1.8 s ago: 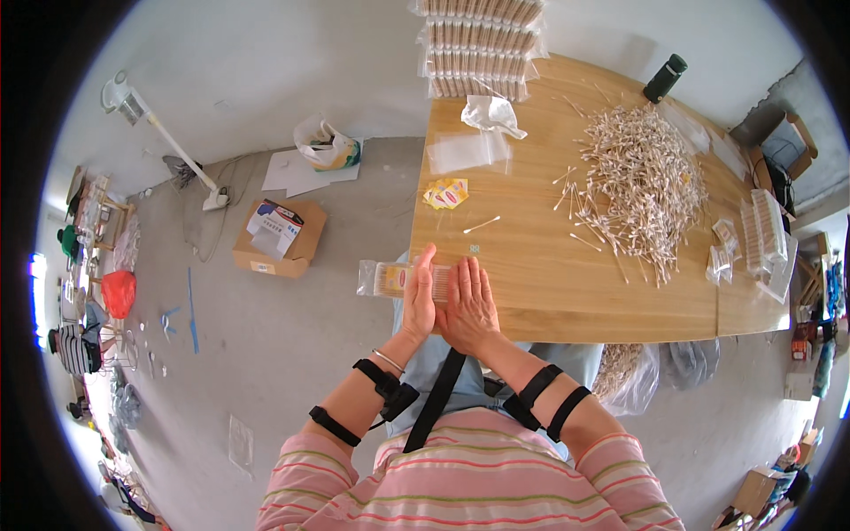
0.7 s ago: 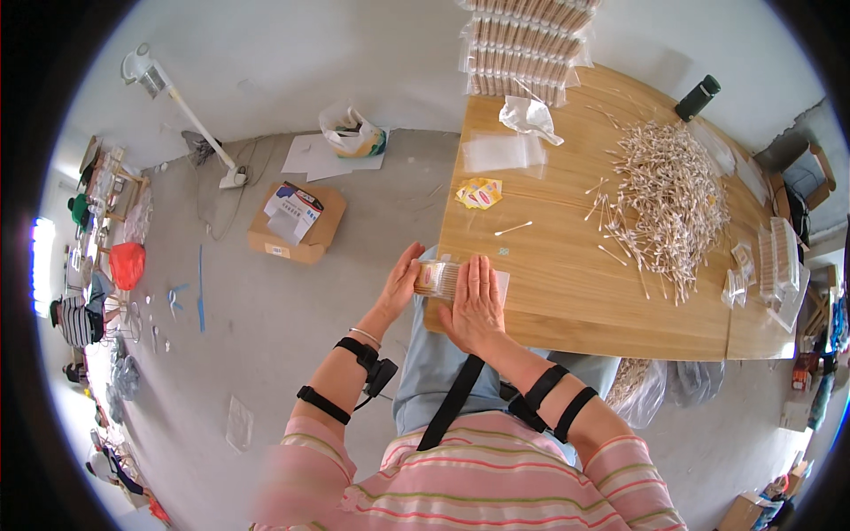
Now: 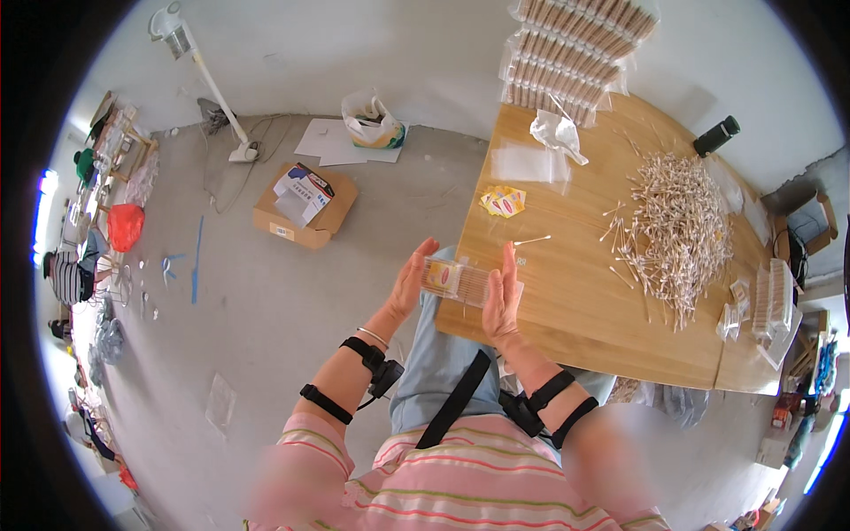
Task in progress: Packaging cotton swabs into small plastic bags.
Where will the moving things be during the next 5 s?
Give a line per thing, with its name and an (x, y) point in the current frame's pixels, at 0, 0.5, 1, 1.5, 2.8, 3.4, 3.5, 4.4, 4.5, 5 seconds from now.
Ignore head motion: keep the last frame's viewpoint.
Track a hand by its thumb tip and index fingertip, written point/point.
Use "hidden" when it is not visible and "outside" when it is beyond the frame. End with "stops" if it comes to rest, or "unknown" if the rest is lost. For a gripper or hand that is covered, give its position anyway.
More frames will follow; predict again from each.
bunch of cotton swabs: (473, 285) (463, 283) (448, 279) (445, 277) stops
left hand: (418, 252)/(431, 240) (424, 257)/(433, 240) (429, 259)/(442, 245) (435, 254)/(448, 248) (432, 256)/(449, 248) (434, 254)/(447, 249) (434, 255)/(448, 250) (431, 253)/(447, 245) (430, 256)/(446, 248) (409, 245)/(430, 244)
right hand: (482, 276)/(504, 247) (471, 273)/(487, 245) (465, 267)/(475, 242) (468, 258)/(473, 237) (466, 261)/(467, 242) (482, 261)/(475, 243) (474, 262)/(470, 244) (471, 265)/(475, 244) (477, 263)/(480, 242) (493, 267)/(487, 247)

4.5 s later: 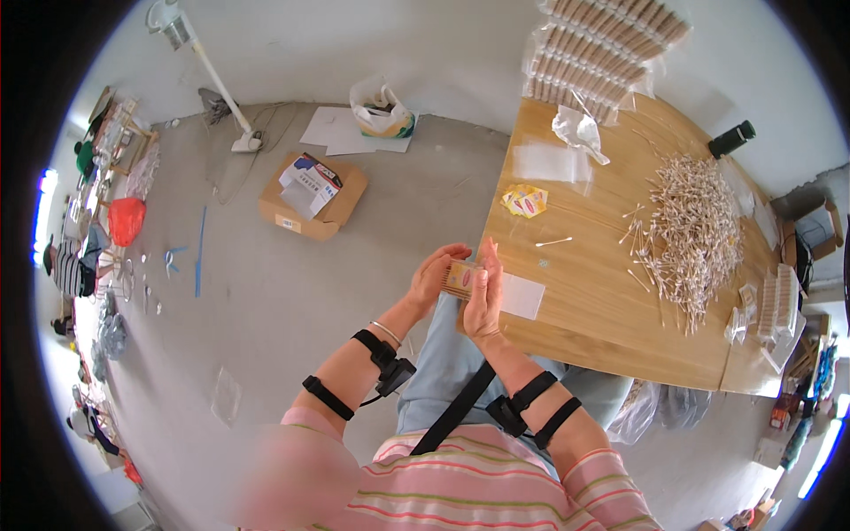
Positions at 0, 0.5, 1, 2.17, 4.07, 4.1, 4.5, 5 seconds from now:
left hand: (448, 254)/(464, 245) (426, 243)/(447, 241) (440, 250)/(455, 241) (559, 293)/(562, 289) (564, 286)/(556, 251) (564, 285)/(557, 253) (560, 290)/(566, 281) (565, 290)/(569, 284)
right hand: (498, 264)/(499, 241) (514, 268)/(506, 246) (475, 268)/(485, 241) (628, 279)/(639, 269) (615, 219)/(617, 218) (614, 221)/(614, 219) (579, 261)/(574, 255) (601, 252)/(598, 247)

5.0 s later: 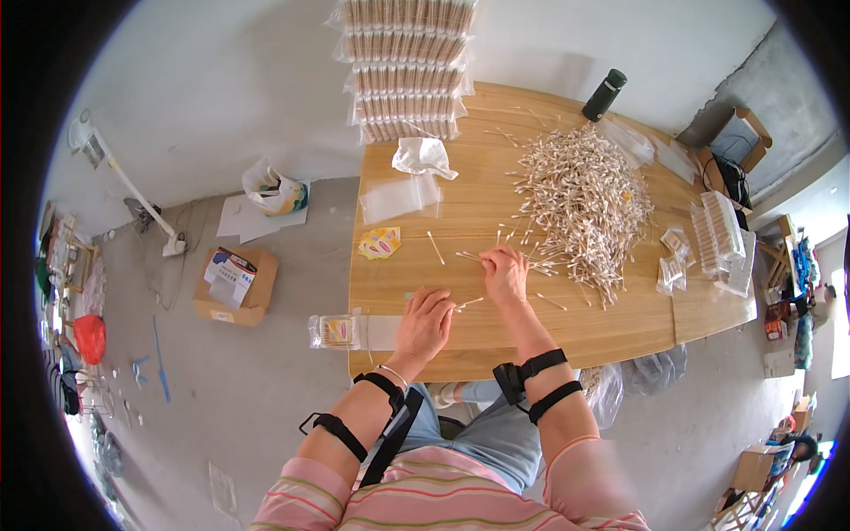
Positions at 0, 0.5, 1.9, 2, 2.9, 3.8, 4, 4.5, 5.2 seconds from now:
bunch of cotton swabs: (458, 307) (456, 301) (465, 305) (467, 305) (452, 302) (453, 304) (459, 289) (459, 306) (463, 305)
left hand: (449, 312)/(450, 305) (451, 314)/(448, 295) (456, 317)/(454, 296) (458, 317)/(457, 297) (452, 312)/(445, 286) (461, 330)/(449, 287) (472, 313)/(453, 266) (472, 340)/(458, 291) (475, 333)/(456, 288)
right hand: (483, 263)/(478, 259) (466, 280)/(469, 277) (512, 286)/(520, 279) (511, 287)/(518, 280) (474, 287)/(469, 273) (505, 297)/(513, 280) (492, 300)/(501, 282) (508, 295)/(511, 277) (477, 290)/(472, 285)

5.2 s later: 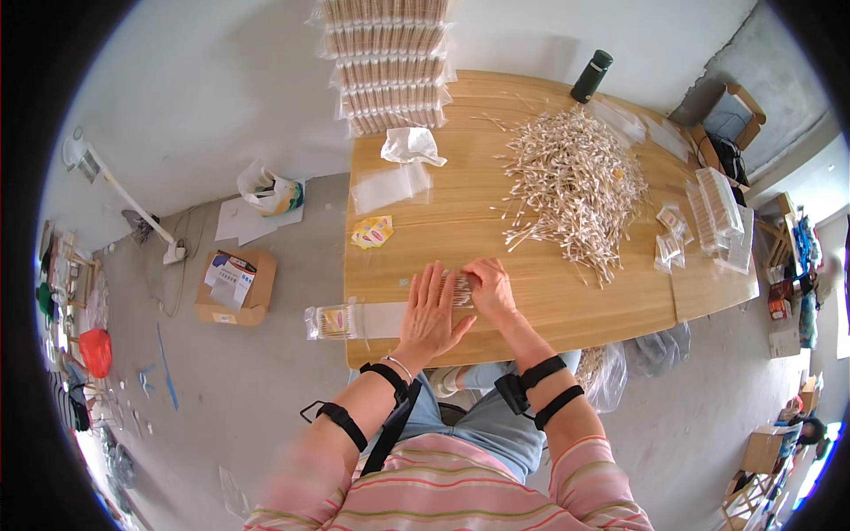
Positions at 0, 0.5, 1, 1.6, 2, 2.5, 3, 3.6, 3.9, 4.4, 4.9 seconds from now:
bunch of cotton swabs: (458, 289) (456, 291) (460, 289) (435, 285) (438, 294) (434, 299) (450, 301) stops
single cotton swab: hidden hidden hidden hidden hidden hidden (451, 280) (462, 268) (531, 298) hidden hidden
left hand: (472, 318)/(450, 273) (464, 309)/(446, 271) (473, 311)/(462, 268) (411, 289)/(401, 267) (414, 290)/(403, 269) (411, 291)/(402, 270) (413, 294)/(405, 269) (413, 294)/(406, 273) stops
right hand: (473, 275)/(467, 269) (483, 265)/(485, 249) (489, 279)/(497, 258) (424, 312)/(440, 267) (427, 315)/(444, 270) (431, 315)/(447, 272) (470, 282)/(476, 282) (482, 266)/(481, 268) (545, 304)/(538, 300) (540, 339)/(544, 315) (465, 316)/(473, 279)

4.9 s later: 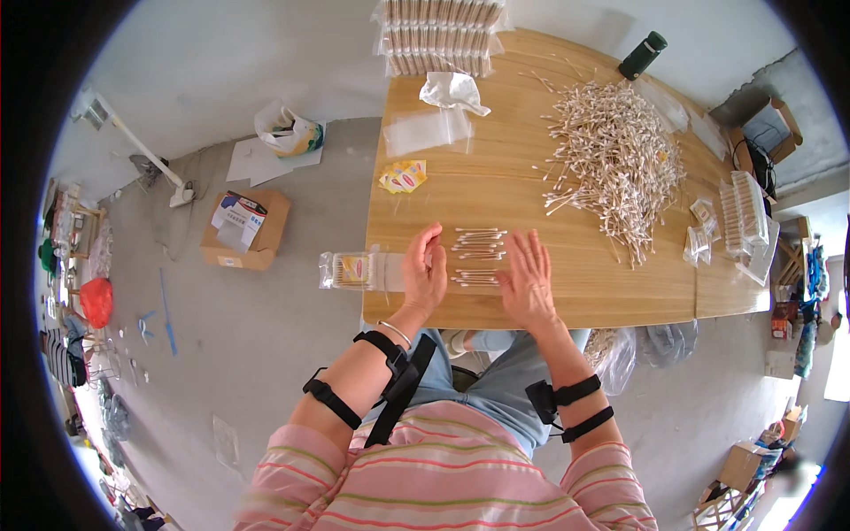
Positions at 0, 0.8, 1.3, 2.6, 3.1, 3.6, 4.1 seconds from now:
right hand: (492, 277)/(505, 239) (501, 259)/(502, 254) (612, 337)/(621, 325) (476, 263)/(480, 238) (496, 243)/(493, 222) (539, 230)/(535, 214) (497, 231)/(494, 213)

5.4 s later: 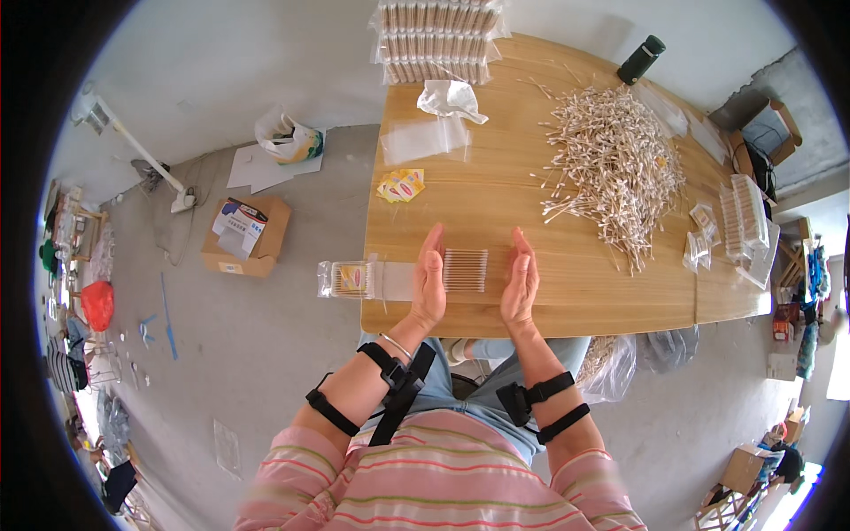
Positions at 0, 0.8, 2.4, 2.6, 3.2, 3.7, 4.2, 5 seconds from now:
left hand: (429, 252)/(438, 227) (430, 250)/(437, 224) (470, 334)/(460, 285) (472, 331)/(457, 281) (475, 329)/(456, 275) (478, 321)/(455, 271) (483, 313)/(454, 265) (485, 304)/(454, 262)
right hand: (492, 251)/(484, 230) (448, 304)/(477, 251) (455, 298)/(478, 247) (454, 299)/(477, 247) (451, 300)/(476, 246) (456, 297)/(476, 248) stops

